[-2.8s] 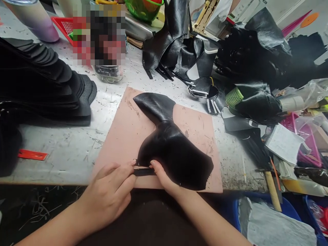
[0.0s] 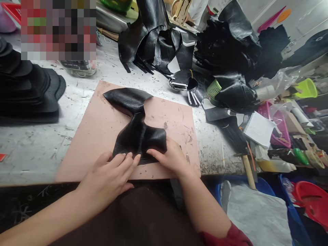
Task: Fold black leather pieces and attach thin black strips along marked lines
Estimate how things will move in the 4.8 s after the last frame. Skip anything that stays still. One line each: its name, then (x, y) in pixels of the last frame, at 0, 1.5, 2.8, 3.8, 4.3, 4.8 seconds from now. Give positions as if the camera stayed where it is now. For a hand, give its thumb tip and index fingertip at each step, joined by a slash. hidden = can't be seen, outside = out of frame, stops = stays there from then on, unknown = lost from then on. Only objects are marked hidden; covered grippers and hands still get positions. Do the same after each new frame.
black leather boot upper: (138, 126) (144, 149) (145, 153) (144, 150) (147, 150) (149, 152)
black zipper strip: (145, 161) (135, 189) (129, 191) (130, 192) (135, 190) (138, 193)
left hand: (131, 179)/(138, 158) (138, 171)/(134, 183) (146, 177)/(137, 198) (152, 181)/(145, 167) (155, 176)/(148, 161) (160, 180)/(151, 157)
right hand: (149, 150)/(151, 140) (152, 176)/(148, 173) (159, 174)/(154, 167) (160, 177)/(160, 175) (161, 176)/(160, 169) (163, 179)/(163, 175)

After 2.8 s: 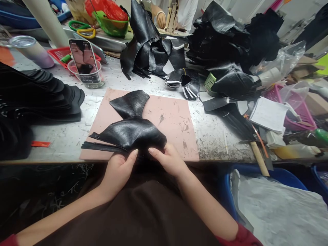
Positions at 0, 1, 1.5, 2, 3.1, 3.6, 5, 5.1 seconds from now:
black leather boot upper: (132, 126) (132, 125) (134, 125) (134, 125) (137, 118) (147, 122) (152, 117) (152, 117)
black zipper strip: (122, 151) (123, 152) (126, 150) (126, 150) (126, 143) (159, 154) (160, 147) (160, 147)
thin white marking pen: (225, 145) (225, 145) (225, 145) (225, 145) (225, 145) hidden (184, 146) (184, 146)
left hand: (140, 151)/(133, 167) (145, 154)/(142, 148) (146, 150)/(144, 143) (150, 152)/(145, 139) unknown
right hand: (149, 149)/(147, 145) (149, 149)/(152, 151) (150, 149)/(152, 146) (150, 150)/(152, 149) (158, 143)/(159, 144) (225, 143)/(225, 137) (175, 146)/(172, 150) (175, 146)/(172, 150)

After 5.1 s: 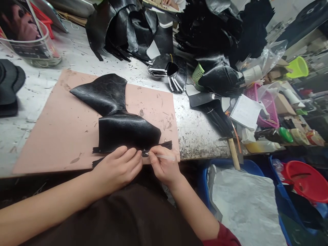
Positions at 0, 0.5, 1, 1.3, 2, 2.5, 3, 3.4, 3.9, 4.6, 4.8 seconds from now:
black leather boot upper: (119, 120) (120, 120) (113, 118) (109, 126) hidden (92, 159) outside (61, 239) outside (67, 242) (73, 234)
black zipper strip: (134, 154) (135, 155) (131, 158) (120, 161) outside (49, 177) (82, 158) (85, 169) (80, 176) (90, 172) (94, 167)
thin white marking pen: (161, 156) (161, 157) (195, 139) (193, 152) stops
left hand: (135, 163)/(140, 162) (135, 162)/(139, 161) (106, 151)/(107, 148) (102, 145)/(98, 130) outside/(0, 192) unknown
right hand: (152, 153)/(149, 158) (152, 153)/(150, 159) (190, 135)/(194, 137) (115, 160)/(110, 156) (27, 186)/(32, 189) (48, 113)/(49, 117) (58, 191)/(64, 192) (84, 176)/(96, 184) (87, 177)/(107, 191) (97, 178)/(111, 184) (103, 174)/(111, 183)

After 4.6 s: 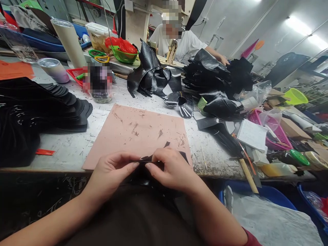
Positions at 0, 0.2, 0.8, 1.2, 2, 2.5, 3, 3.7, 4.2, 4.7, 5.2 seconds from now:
black leather boot upper: (148, 182) (149, 179) (145, 178) (146, 175) (143, 176) (144, 171) (144, 171) (152, 171) stops
black zipper strip: (145, 159) (147, 157) (144, 163) (148, 162) (146, 159) (146, 166) (144, 165) (152, 162) (154, 157) stops
left hand: (140, 164)/(140, 160) (141, 164)/(141, 159) (140, 166)/(142, 164) (143, 168)/(142, 168) (137, 169)/(143, 173) (138, 170)/(137, 175) (139, 170)/(146, 172) (150, 165)/(145, 171) (147, 167)/(151, 168) (148, 166)/(148, 170) (151, 165)/(148, 166)
right hand: (146, 165)/(154, 170) (150, 163)/(154, 169) (148, 168)/(150, 173) (150, 166)/(155, 171) (146, 170)/(149, 172) (148, 171)/(153, 174) (147, 168)/(150, 170) (158, 162)/(160, 168) (155, 162)/(157, 166) (159, 161)/(163, 167) (161, 163)/(165, 166)

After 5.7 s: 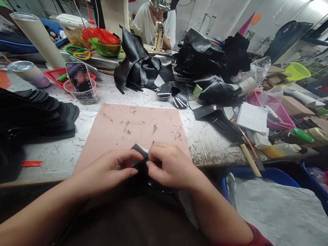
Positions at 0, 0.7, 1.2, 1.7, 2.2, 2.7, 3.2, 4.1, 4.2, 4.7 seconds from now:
black leather boot upper: (143, 174) (141, 174) (138, 174) (138, 176) (138, 175) (132, 175) (136, 177) (136, 177) (141, 176) (145, 179)
black zipper strip: (143, 162) (143, 163) (141, 167) (142, 164) (140, 160) (137, 153) (137, 160) (137, 164) (138, 162) (141, 164)
left hand: (138, 169)/(144, 166) (139, 169)/(145, 167) (136, 175)/(139, 179) (136, 172)/(136, 176) (136, 173)/(139, 175) (132, 166)/(130, 171) (133, 175)/(132, 180) (136, 167)/(134, 174) (138, 169)/(135, 174) (141, 171)/(139, 175)
right hand: (151, 164)/(155, 168) (149, 164)/(152, 171) (146, 169)/(152, 176) (144, 171)/(148, 171) (142, 168)/(146, 170) (141, 164)/(136, 172) (140, 168)/(145, 170) (143, 166)/(141, 172) (143, 167)/(145, 172) (145, 164)/(149, 168)

